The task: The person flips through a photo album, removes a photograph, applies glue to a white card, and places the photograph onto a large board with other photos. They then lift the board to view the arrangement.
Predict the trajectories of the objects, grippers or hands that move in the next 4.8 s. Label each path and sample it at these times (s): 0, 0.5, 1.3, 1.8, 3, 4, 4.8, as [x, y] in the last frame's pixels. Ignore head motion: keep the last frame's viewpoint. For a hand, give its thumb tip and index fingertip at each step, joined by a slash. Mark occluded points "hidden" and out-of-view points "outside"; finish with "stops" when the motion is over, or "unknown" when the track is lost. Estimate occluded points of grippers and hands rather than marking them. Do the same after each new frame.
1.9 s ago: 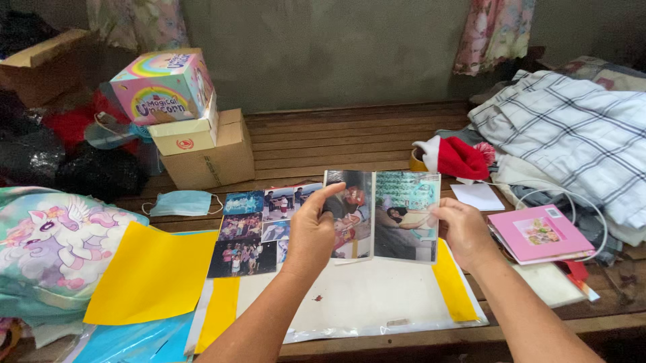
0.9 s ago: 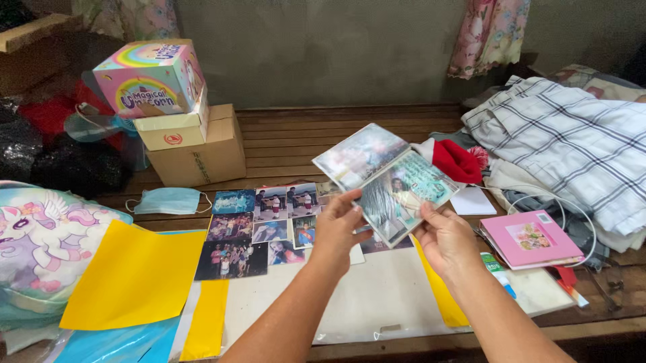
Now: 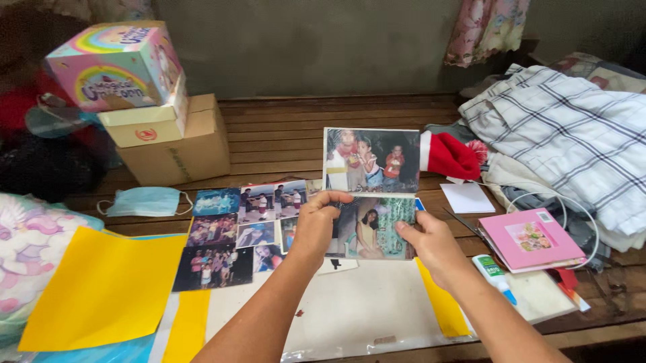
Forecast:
left hand: [337, 214]/[351, 200] [340, 213]/[347, 201] [327, 213]/[329, 206] [328, 210]/[330, 204] [328, 208]/[330, 203] [326, 210]/[326, 204] [331, 188]/[331, 203]
right hand: [396, 223]/[392, 220] [400, 224]/[404, 227] [397, 224]/[400, 213] [395, 224]/[398, 212] [395, 226]/[397, 211] [394, 223]/[400, 214] [392, 229]/[394, 214]

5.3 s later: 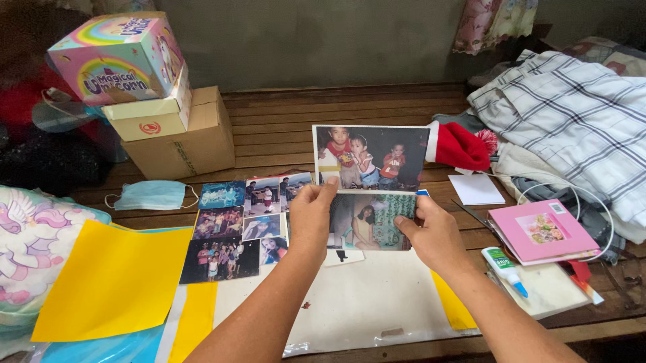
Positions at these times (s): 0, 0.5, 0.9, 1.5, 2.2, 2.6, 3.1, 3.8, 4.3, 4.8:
small photo album with clear sleeves: [369, 189] [369, 188] [369, 189] [368, 189] [368, 188] [383, 182] [390, 191] [393, 187] [403, 195] [416, 190]
left hand: [334, 180]/[335, 196] [334, 182]/[333, 197] [334, 183]/[334, 201] [334, 184]/[333, 199] [334, 185]/[335, 197] [343, 201]/[341, 187] [348, 209]/[352, 200] [353, 195]/[346, 174] [362, 195]/[357, 189] [368, 204]/[369, 192]
right hand: [397, 219]/[402, 208] [397, 219]/[399, 205] [397, 220]/[401, 208] [397, 220]/[401, 208] [400, 219]/[402, 208] [425, 203]/[419, 195] [434, 218]/[426, 207] [432, 216]/[440, 178] [440, 218]/[450, 176] [466, 204]/[469, 192]

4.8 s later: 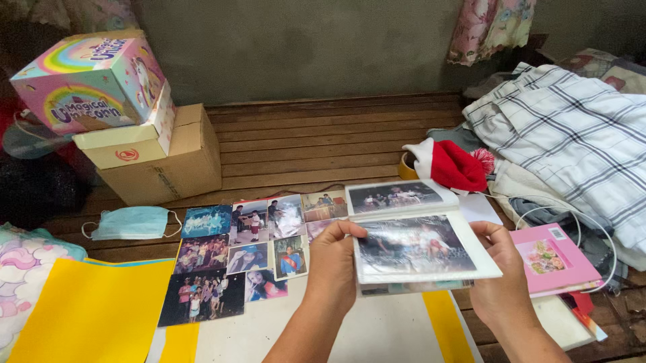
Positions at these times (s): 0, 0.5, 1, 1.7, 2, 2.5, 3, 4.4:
small photo album with clear sleeves: [412, 228] [396, 221] [385, 228] [383, 226] [386, 227] [387, 228] [386, 229] [365, 228]
left hand: [360, 245]/[361, 233] [344, 227]/[347, 221] [333, 208]/[339, 205] [328, 211]/[332, 201] [329, 214]/[336, 203] [331, 213]/[336, 203] [331, 216]/[337, 206] [310, 218]/[317, 208]
right hand: [465, 243]/[469, 229] [445, 251]/[432, 242] [442, 248]/[426, 246] [434, 246]/[421, 248] [435, 245]/[421, 246] [430, 247]/[419, 250] [432, 247]/[421, 253] [414, 238]/[403, 246]

